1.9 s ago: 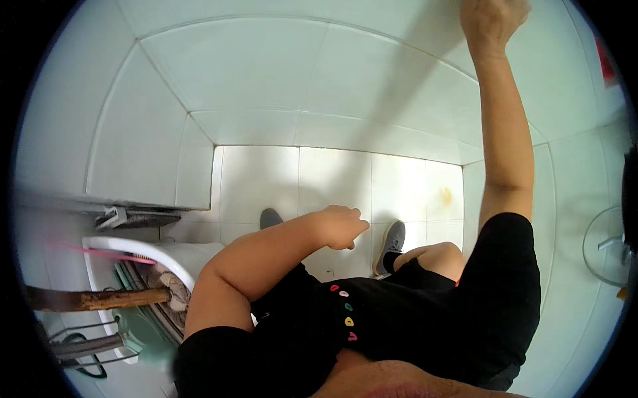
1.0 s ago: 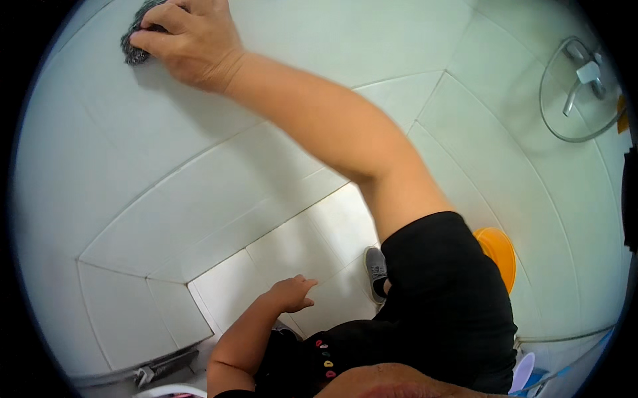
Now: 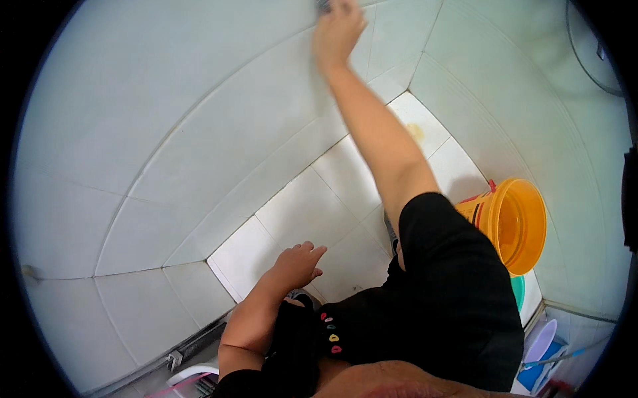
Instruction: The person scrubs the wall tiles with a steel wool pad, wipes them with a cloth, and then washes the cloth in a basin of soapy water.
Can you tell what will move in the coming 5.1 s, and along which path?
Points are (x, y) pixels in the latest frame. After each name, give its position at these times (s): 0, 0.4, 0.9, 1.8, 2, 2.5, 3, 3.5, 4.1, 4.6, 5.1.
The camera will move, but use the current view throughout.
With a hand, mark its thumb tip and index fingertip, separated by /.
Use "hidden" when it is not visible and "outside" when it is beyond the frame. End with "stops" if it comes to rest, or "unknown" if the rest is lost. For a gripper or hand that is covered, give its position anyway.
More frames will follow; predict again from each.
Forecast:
steel wool pad: (327, 6) (351, 58) (280, 54) (185, 128) (230, 85) (207, 92) (176, 125) (145, 168) (138, 177) (221, 93) (254, 169)
left hand: (319, 274)/(323, 250) (316, 275)/(321, 250) (314, 265)/(318, 242) (321, 270)/(326, 244) (317, 277)/(320, 252) (315, 290)/(318, 266) (317, 295)/(323, 270) (320, 296)/(324, 271) (316, 285)/(319, 257) (313, 277)/(316, 253) (242, 195)/(251, 181)
right hand: (328, 13)/(328, 0) (345, 62)/(353, 54) (270, 70)/(266, 61) (201, 126)/(189, 126) (235, 93)/(229, 88) (213, 97)/(202, 98) (186, 127)/(177, 132) (154, 174)/(155, 174) (153, 177)/(153, 179) (230, 97)/(226, 98) (261, 159)/(251, 154)

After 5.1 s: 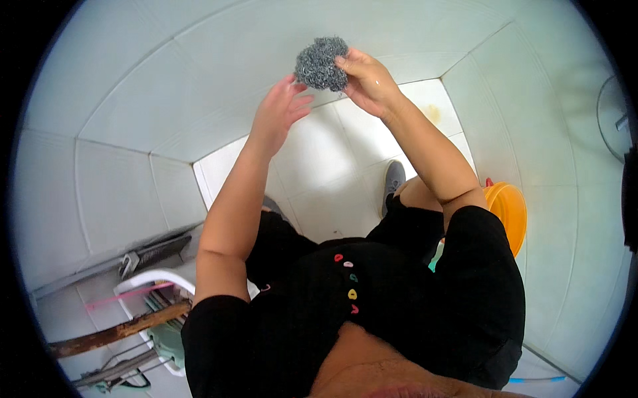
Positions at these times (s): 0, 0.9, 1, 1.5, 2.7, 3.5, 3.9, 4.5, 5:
steel wool pad: (322, 64) (81, 138) (90, 128) (86, 131) (262, 48) (396, 64) (373, 54) (364, 44) (376, 58)
left hand: (292, 85)/(301, 80) (88, 132)/(78, 139) (101, 124)/(85, 127) (96, 130)/(87, 132) (266, 57)/(259, 45) (310, 114)/(296, 100) (329, 130)/(316, 112) (330, 134)/(322, 115) (329, 140)/(323, 118)
right hand: (336, 57)/(323, 51) (342, 136)/(341, 126) (341, 143)/(338, 131) (347, 162)/(338, 149) (349, 148)/(345, 130) (394, 61)/(399, 65) (368, 59)/(378, 56) (370, 52)/(375, 42) (377, 66)/(382, 60)

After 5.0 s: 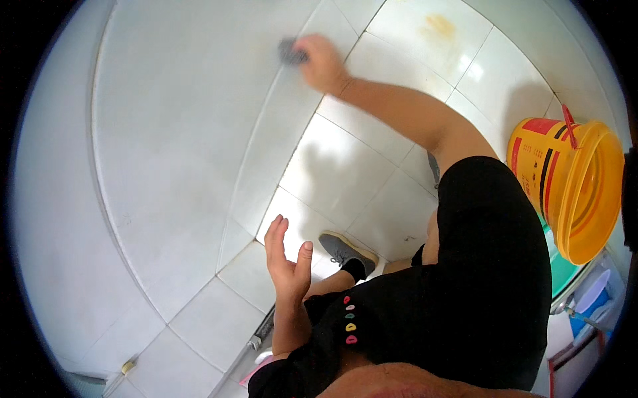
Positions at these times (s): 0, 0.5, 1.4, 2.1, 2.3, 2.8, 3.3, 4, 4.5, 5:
steel wool pad: (292, 52) (344, 34) (347, 56) (309, 126) (313, 117) (294, 151) (297, 143) (279, 172) (272, 216) (246, 240)
left hand: (309, 242)/(287, 222) (310, 249)/(288, 227) (303, 261)/(278, 239) (287, 281)/(268, 262) (282, 264)/(271, 251) (359, 230)/(357, 221) (357, 228)/(356, 220) (324, 218)/(324, 211) (270, 225)/(272, 215) (247, 232)/(246, 241)
right hand: (304, 58)/(299, 47) (332, 44)/(343, 38) (344, 62)/(348, 63) (313, 115)/(319, 112) (308, 123)/(315, 113) (292, 156)/(295, 147) (290, 147)/(292, 140) (276, 171)/(276, 167) (276, 217)/(278, 209) (360, 217)/(365, 207)

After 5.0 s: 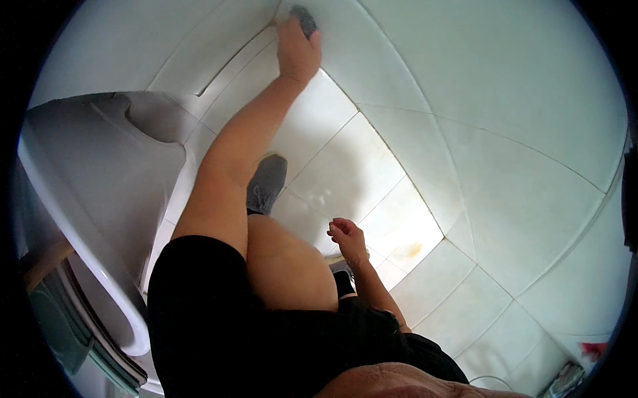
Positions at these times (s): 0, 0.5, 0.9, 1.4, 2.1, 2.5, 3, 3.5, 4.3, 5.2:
steel wool pad: (302, 22) (287, 29) (323, 67) (280, 29) (288, 35) outside (288, 21) outside (283, 28) (352, 17)
left hand: (321, 35)/(299, 20) (301, 33)/(291, 30) (324, 60)/(313, 58) (283, 23)/(276, 25) (290, 29)/(281, 24) outside (298, 22)/(286, 18) outside (285, 22)/(275, 18) (355, 31)/(353, 10)
right hand: (332, 225)/(332, 221) (334, 220)/(335, 215) (329, 219)/(329, 214) (327, 219)/(328, 215) (322, 219)/(323, 214) (321, 216)/(322, 211) (317, 217)/(319, 212) (319, 216)/(319, 212) (325, 222)/(325, 218) (316, 220)/(316, 215)

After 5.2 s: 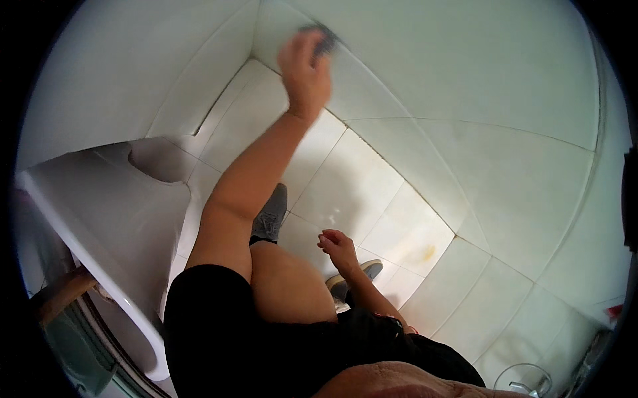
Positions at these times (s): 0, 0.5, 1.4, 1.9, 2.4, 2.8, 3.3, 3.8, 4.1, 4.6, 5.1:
steel wool pad: (317, 41) outside (300, 33) (373, 92) (331, 51) (392, 126) (385, 160) (391, 128) (438, 188) (435, 179) (455, 199)
left hand: (323, 54)/(317, 34) (308, 15)/outside (310, 51)/(313, 29) (368, 106)/(386, 98) (333, 66)/(330, 43) (388, 133)/(402, 120) (365, 153)/(372, 142) (319, 235)/(321, 226) (320, 236)/(323, 226) (313, 234)/(315, 225) (325, 164)/(325, 144)
right hand: (323, 238)/(322, 234) (322, 237)/(322, 234) (318, 240)/(318, 236) (308, 234)/(309, 230) (311, 238)/(312, 234) (328, 215)/(329, 211) (389, 168)/(395, 160) (410, 129)/(399, 122) (448, 181)/(442, 176) (453, 182)/(449, 179) (467, 200)/(463, 199)

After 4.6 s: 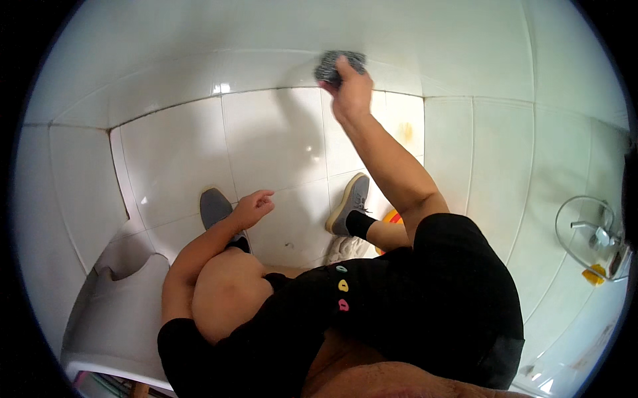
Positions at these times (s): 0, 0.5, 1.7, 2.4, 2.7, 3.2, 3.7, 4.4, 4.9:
steel wool pad: (339, 69) (383, 70) (439, 84) (503, 49) (524, 53) (403, 142) (398, 195) hidden hidden
off-white cloth: (349, 250) (349, 250) (349, 250) (349, 250) (349, 250) (349, 250) (349, 250) (448, 158) hidden
left hand: (272, 204)/(271, 193) (198, 162)/(191, 142) (314, 202)/(320, 171) (302, 209)/(302, 179) (302, 213)/(305, 182) (307, 219)/(315, 187) (316, 238)/(329, 205) (333, 258)/(343, 234) (361, 276)/(358, 262)
right hand: (352, 59)/(348, 59) (393, 64)/(389, 65) (448, 83)/(441, 84) (497, 51)/(500, 52) (512, 49)/(517, 49) (407, 144)/(409, 144) (343, 239)/(357, 232) (436, 157)/(446, 138) unknown

